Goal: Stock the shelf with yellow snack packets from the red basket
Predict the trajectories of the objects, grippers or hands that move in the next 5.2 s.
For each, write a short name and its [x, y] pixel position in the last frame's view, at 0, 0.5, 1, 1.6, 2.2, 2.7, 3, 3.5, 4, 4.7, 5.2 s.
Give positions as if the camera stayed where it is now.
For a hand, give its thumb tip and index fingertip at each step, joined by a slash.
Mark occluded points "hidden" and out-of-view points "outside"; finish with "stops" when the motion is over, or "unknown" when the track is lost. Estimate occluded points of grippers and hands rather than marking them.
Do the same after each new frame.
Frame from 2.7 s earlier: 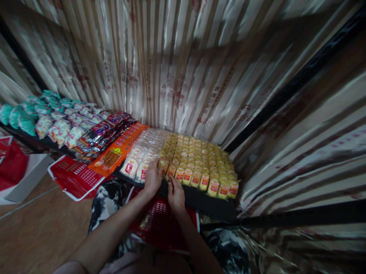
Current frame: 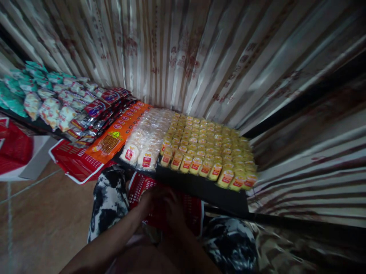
yellow snack packet: hidden [156, 195] [157, 192] [156, 172] [164, 160] [165, 158] [165, 156] [165, 154] [165, 152] [163, 155] [163, 155]
left hand: [162, 193]/[165, 190] [156, 201]/[155, 189] [149, 186]/[154, 191] [155, 175]/[153, 171] [160, 166]/[159, 162] [161, 164]/[158, 157] [165, 162]/[158, 154] [165, 159]/[160, 151] [165, 163]/[165, 154] [146, 168]/[147, 161] [147, 158]/[137, 146]
right hand: [169, 204]/[162, 197] [168, 195]/[166, 191] [168, 194]/[165, 186] [171, 172]/[168, 164] stops

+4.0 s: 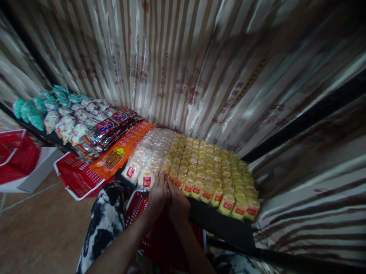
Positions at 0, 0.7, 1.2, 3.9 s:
left hand: [164, 183]/[165, 173] [146, 187]/[146, 180] [147, 177]/[139, 164] [163, 225]/[165, 225]

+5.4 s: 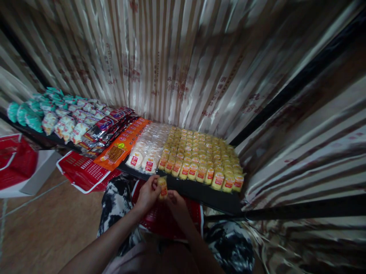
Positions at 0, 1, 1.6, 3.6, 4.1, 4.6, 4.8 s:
yellow snack packet: [163, 189] [161, 166] stops
left hand: [159, 186]/[159, 178] [161, 180]/[164, 171] [162, 181]/[164, 172] unknown
right hand: [164, 195]/[164, 194] [164, 175]/[165, 175] [165, 176]/[164, 175] unknown

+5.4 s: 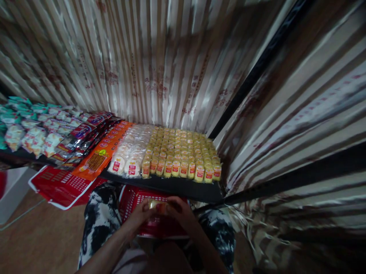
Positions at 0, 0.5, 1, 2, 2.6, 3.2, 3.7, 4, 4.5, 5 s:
yellow snack packet: [146, 169] [146, 169] [146, 169] [146, 169] [146, 169] [146, 169] [181, 175] [183, 173] stops
yellow snack packet: [157, 206] [183, 193] [198, 177] [198, 174] [197, 172] [193, 174] [195, 174] stops
left hand: [158, 209]/[156, 204] [180, 200]/[178, 194] [190, 184]/[190, 183] [190, 180]/[189, 179] [190, 183]/[192, 183] [148, 172]/[141, 165] [181, 180]/[177, 168] [185, 179]/[182, 168] [184, 181]/[184, 173] [185, 182]/[185, 173]
right hand: [167, 207]/[166, 201] [183, 196]/[181, 191] [198, 182]/[198, 177] [198, 185]/[194, 178] [196, 184]/[193, 178] [193, 182]/[193, 180] [194, 183]/[193, 181] [195, 184]/[193, 180] [195, 185]/[194, 176] [195, 185]/[193, 177]

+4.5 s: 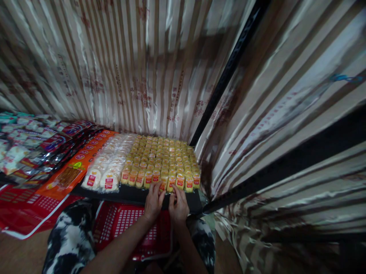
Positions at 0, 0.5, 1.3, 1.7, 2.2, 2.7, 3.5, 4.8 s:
yellow snack packet: [171, 184] [172, 182] [169, 177] stops
left hand: [163, 191]/[163, 182] [164, 192]/[165, 182] [159, 189]/[164, 181] [166, 166]/[169, 158] [189, 164]/[188, 157] [192, 166]/[188, 158] [183, 159]/[180, 152] [197, 159]/[194, 152]
right hand: [174, 194]/[173, 185] [174, 194]/[173, 185] [169, 187]/[172, 177] [171, 179]/[185, 172] [188, 179]/[201, 178] [186, 179]/[200, 177] [181, 175]/[197, 174] [181, 175]/[196, 174]

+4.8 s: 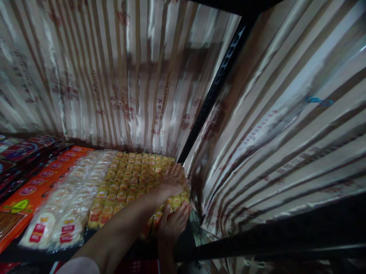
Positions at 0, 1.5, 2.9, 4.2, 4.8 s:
left hand: [186, 182]/[182, 172] [133, 236]/[138, 241] [146, 184]/[147, 173] [107, 259]/[119, 252] [134, 247]/[145, 237]
right hand: [168, 207]/[186, 203] [159, 233]/[169, 218] [131, 209]/[151, 205] [148, 222]/[161, 209] [149, 229]/[154, 217]

